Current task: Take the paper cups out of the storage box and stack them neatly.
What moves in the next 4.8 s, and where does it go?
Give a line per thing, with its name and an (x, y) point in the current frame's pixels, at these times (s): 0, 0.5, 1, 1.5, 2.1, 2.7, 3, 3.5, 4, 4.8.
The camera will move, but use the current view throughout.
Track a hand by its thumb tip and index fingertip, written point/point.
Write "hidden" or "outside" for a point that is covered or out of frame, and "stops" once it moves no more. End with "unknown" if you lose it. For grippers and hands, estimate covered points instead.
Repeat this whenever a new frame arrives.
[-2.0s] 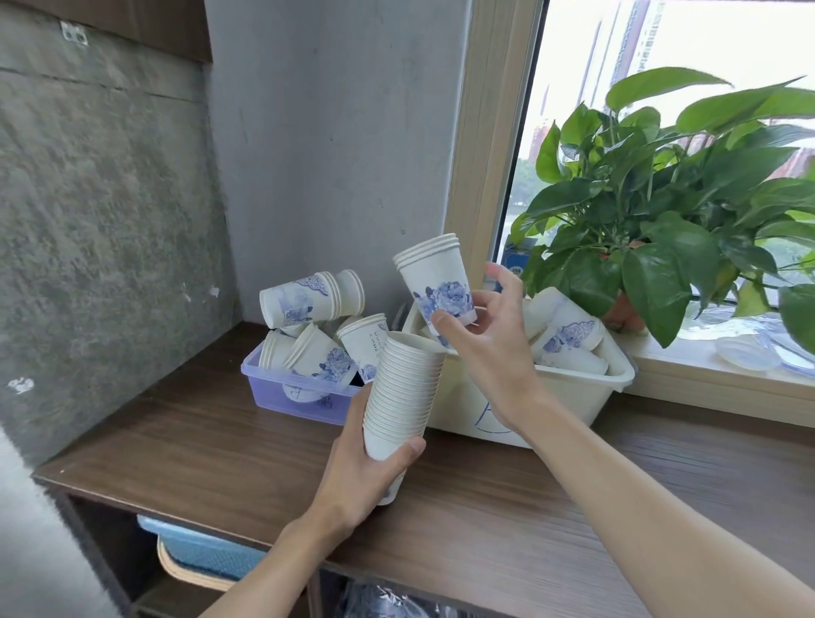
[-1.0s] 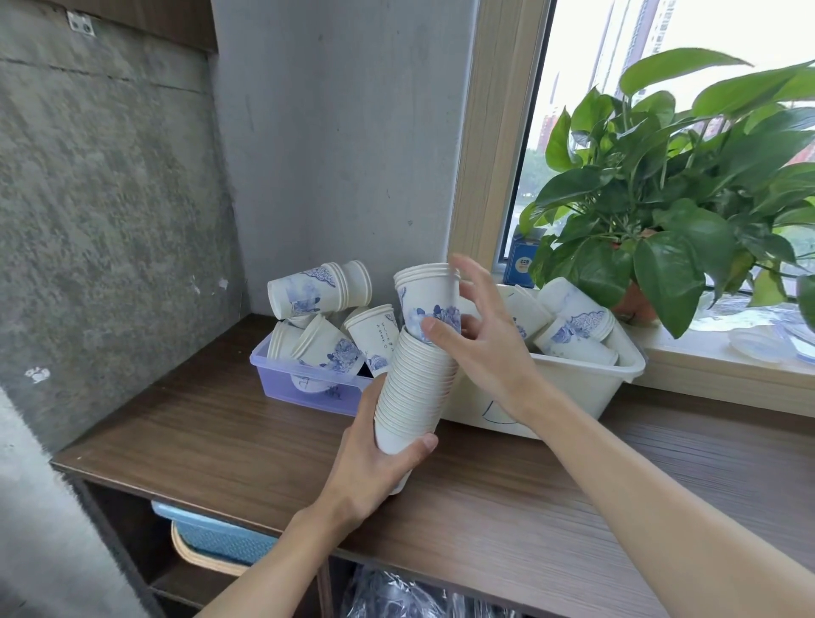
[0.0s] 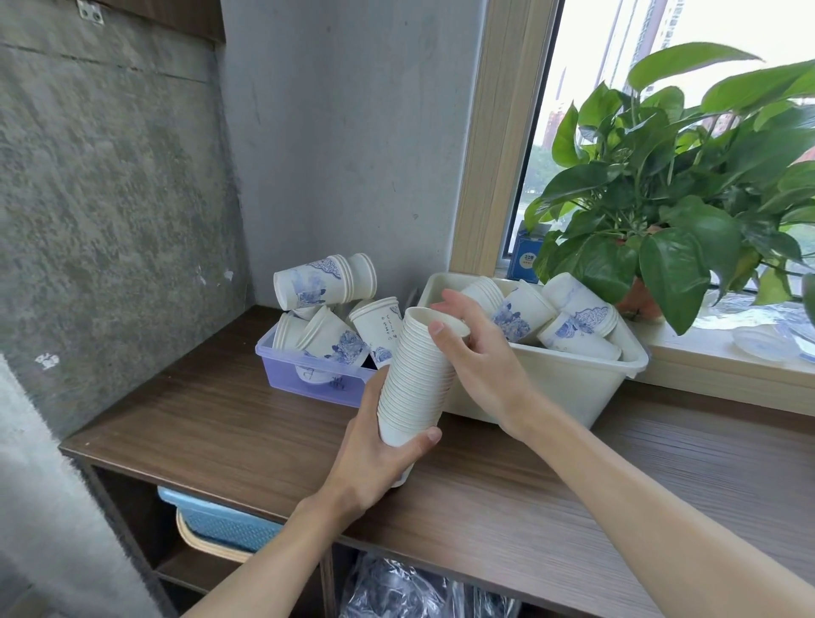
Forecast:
tall stack of paper cups: (418, 390) (398, 388) (301, 364) (220, 318) (227, 320) (216, 319) stops
stack of blue-patterned paper cups: (312, 283) (312, 283) (312, 283) (312, 283) (312, 283) (323, 279) (335, 279) (317, 277) (320, 400) (328, 410)
few nested paper cups: (379, 329) (379, 329) (379, 329) (379, 329) (379, 329) (379, 329) (379, 329) (379, 329) (375, 332) (337, 347)
left hand: (440, 430)/(402, 362) (423, 432)/(388, 375) (328, 403)/(283, 340) (253, 354)/(200, 314) (253, 347)/(206, 316) (311, 283)/(301, 250) (329, 288)/(322, 251) (322, 299)/(304, 233) (339, 418)/(303, 365) (350, 428)/(303, 363)
right hand: (428, 321)/(432, 294) (403, 323)/(408, 291) (309, 304)/(308, 277) (317, 313)/(322, 270) (341, 307)/(350, 268) (351, 281)/(373, 247) (353, 284)/(371, 245) (345, 276)/(325, 239) (369, 325)/(377, 290) (342, 345)/(366, 352)

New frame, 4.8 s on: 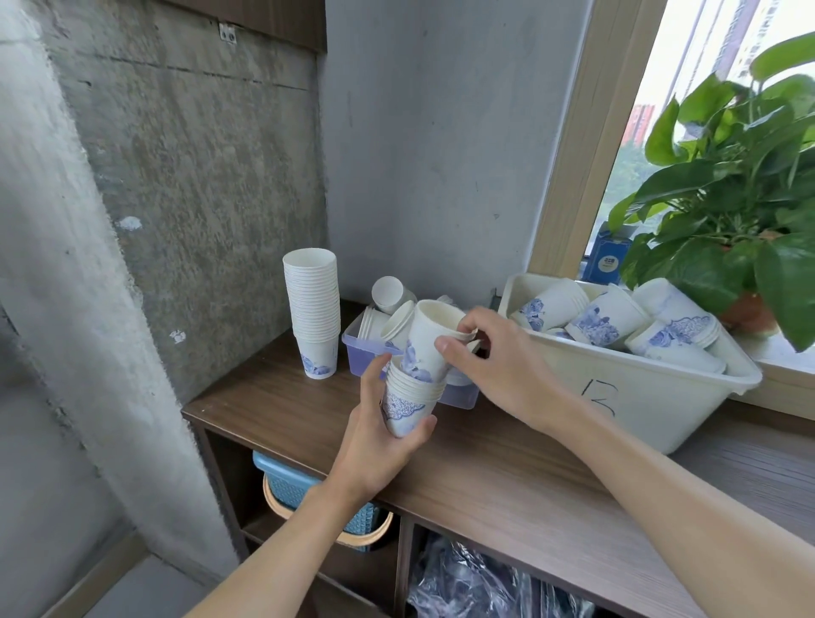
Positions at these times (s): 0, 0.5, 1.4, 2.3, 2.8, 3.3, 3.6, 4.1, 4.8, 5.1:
stack of blue-patterned paper cups: (410, 400) (405, 392) (376, 381) (389, 391) (387, 384) (377, 374) (379, 374) (380, 376) (394, 386) (394, 375)
few nested paper cups: (433, 340) (416, 362) hidden hidden hidden hidden hidden hidden hidden hidden
few nested paper cups: (401, 325) (401, 325) (410, 325) (399, 335) (399, 354) hidden hidden hidden hidden hidden
few nested paper cups: (440, 311) (440, 311) (440, 311) (440, 311) (440, 311) (429, 312) (433, 317) (430, 300) (408, 316) (398, 333)
left hand: (436, 419)/(393, 353) (431, 415)/(387, 345) (405, 404)/(359, 346) (419, 409)/(374, 344) (420, 403)/(370, 338) (410, 403)/(357, 339) (411, 406)/(360, 342) (410, 400)/(358, 338) (422, 405)/(375, 339) (423, 404)/(373, 338)
right hand: (437, 339)/(460, 348) (412, 372)/(415, 347) (404, 347)/(420, 315) (388, 343)/(396, 315) (381, 350)/(386, 329) (423, 315)/(424, 285) (442, 342)/(433, 299) (424, 311)/(445, 274) (401, 325)/(431, 294) (397, 328)/(412, 306)

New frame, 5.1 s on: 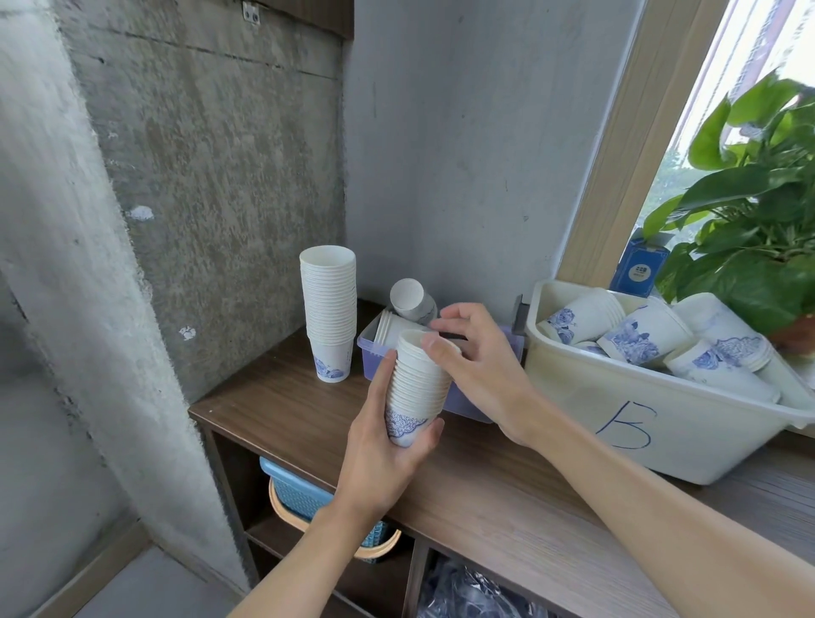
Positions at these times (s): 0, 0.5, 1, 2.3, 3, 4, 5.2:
stack of blue-patterned paper cups: (418, 390) (412, 393) (389, 379) (395, 382) (416, 392) (423, 399) (356, 370)
few nested paper cups: (413, 301) (413, 301) (413, 301) (435, 285) (424, 303) (436, 320) hidden
left hand: (444, 420)/(393, 346) (440, 419)/(387, 345) (419, 408)/(360, 347) (422, 409)/(367, 344) (440, 423)/(397, 346) (446, 428)/(404, 351) (384, 405)/(333, 346)
right hand: (421, 337)/(437, 313) (410, 348)/(415, 325) (408, 302)/(423, 263) (437, 311)/(470, 286) (432, 335)/(465, 297) (424, 346)/(449, 292) (390, 335)/(397, 286)

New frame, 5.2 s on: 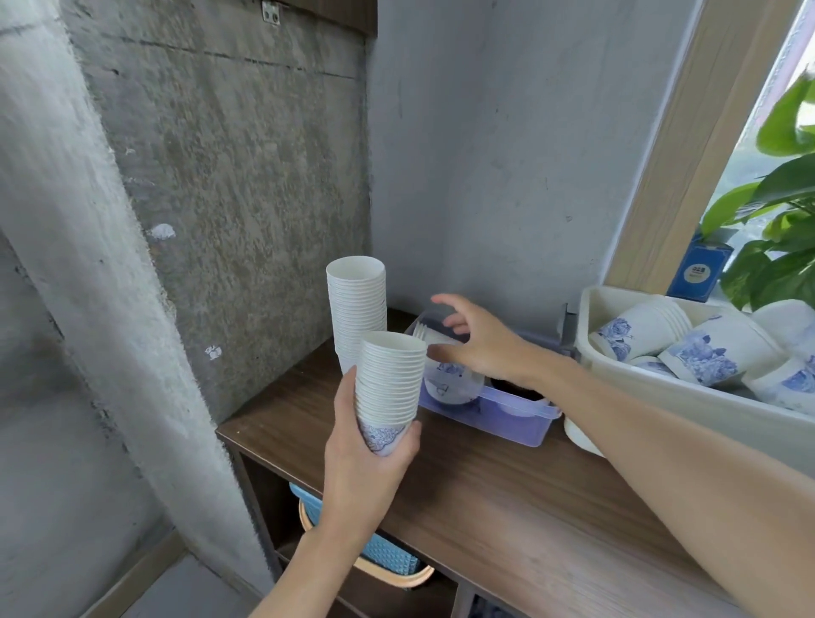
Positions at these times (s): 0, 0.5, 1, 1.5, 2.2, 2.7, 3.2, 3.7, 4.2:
stack of blue-patterned paper cups: (388, 392) (387, 391) (389, 392) (389, 396) (394, 391) (387, 385) (388, 387) (389, 387) (429, 385)
few nested paper cups: (436, 339) (431, 340) (437, 290) (386, 313) (387, 346) hidden hidden hidden hidden
white plastic cup lid: (453, 381) (453, 381) (453, 381) (453, 381) (453, 381) (453, 381) (454, 374) (466, 334) (586, 476)
left hand: (420, 431)/(364, 366) (421, 427)/(361, 364) (423, 426)/(365, 365) (423, 429)/(369, 365) (428, 433)/(369, 364) (418, 430)/(357, 368) (418, 432)/(361, 369) (421, 429)/(360, 367) (463, 435)/(413, 376)
right hand: (424, 351)/(430, 297) (422, 360)/(424, 307) (429, 290)/(452, 237) (386, 328)/(414, 273) (393, 336)/(393, 315) (427, 359)/(440, 323) (442, 362)/(449, 350) (482, 308)/(485, 300) (596, 435)/(600, 429)

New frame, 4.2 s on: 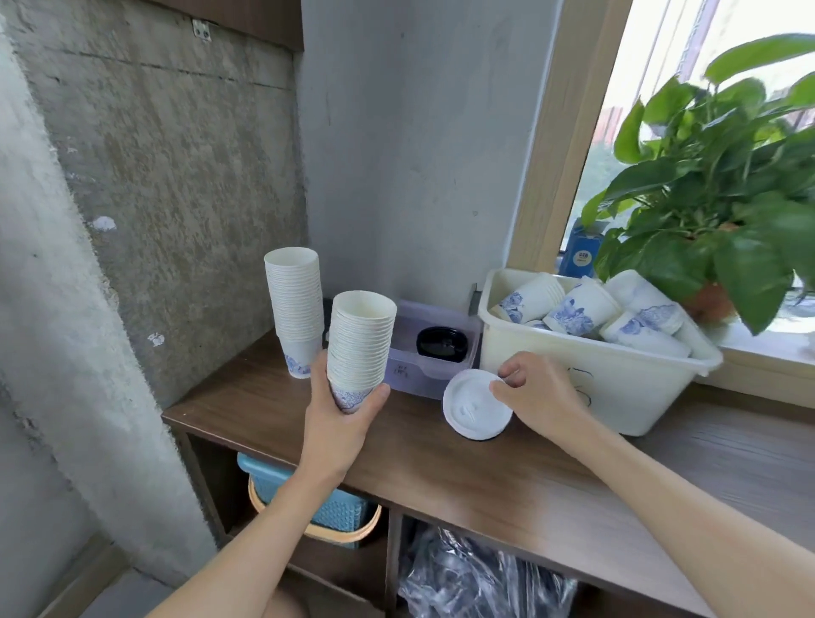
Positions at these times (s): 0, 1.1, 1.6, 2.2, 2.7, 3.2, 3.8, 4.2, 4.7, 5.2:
stack of blue-patterned paper cups: (358, 350) (324, 353) (330, 355) (330, 354) (333, 355) (368, 298) (406, 293) (392, 289) (378, 277) (366, 301)
white plastic cup lid: (478, 404) hidden (496, 420) stops
stack of black and white lids: (442, 345) (442, 345) (429, 362) (419, 361) (416, 337) (488, 369) (558, 437) (558, 454) stops
left hand: (388, 388)/(345, 345) (358, 391)/(309, 350) (361, 394)/(313, 350) (361, 398)/(312, 352) (363, 396)/(315, 353) (399, 337)/(362, 298) (430, 325)/(393, 294) (418, 317)/(382, 290) (384, 319)/(375, 283) (316, 337)/(273, 295)
right hand: (493, 381)/(496, 376) (444, 373)/(431, 371) (421, 359)/(423, 343) (410, 383)/(401, 331) (396, 360)/(397, 301) (472, 401)/(466, 330) (547, 470)/(536, 398) (483, 384)/(495, 340) (357, 311)/(379, 270) (349, 326)/(378, 302)

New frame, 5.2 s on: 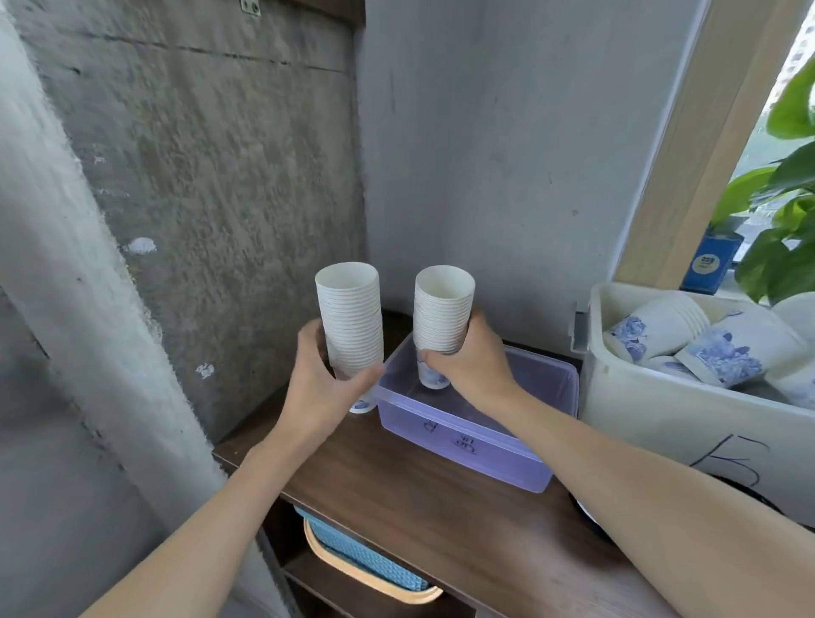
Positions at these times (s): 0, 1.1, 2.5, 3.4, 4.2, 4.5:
tall stack of paper cups: (353, 334) (402, 308) (404, 345) (411, 344) stops
blue-flowered paper cups: (739, 347) (739, 347) (739, 347) (739, 347) (730, 319) (716, 324)
blue-patterned paper cups: (796, 319) (796, 319) (796, 319) (796, 319) (780, 326) (775, 329)
left hand: (381, 370)/(331, 318) (434, 344)/(392, 304) (430, 369)/(388, 326) (754, 343)/(704, 311) (750, 356)/(721, 298) (745, 355)/(722, 299)
right hand: (419, 355)/(452, 325) (462, 343)/(476, 321) (457, 364)/(472, 324) (779, 337)/(772, 301) (794, 321)/(783, 317) (803, 338)/outside

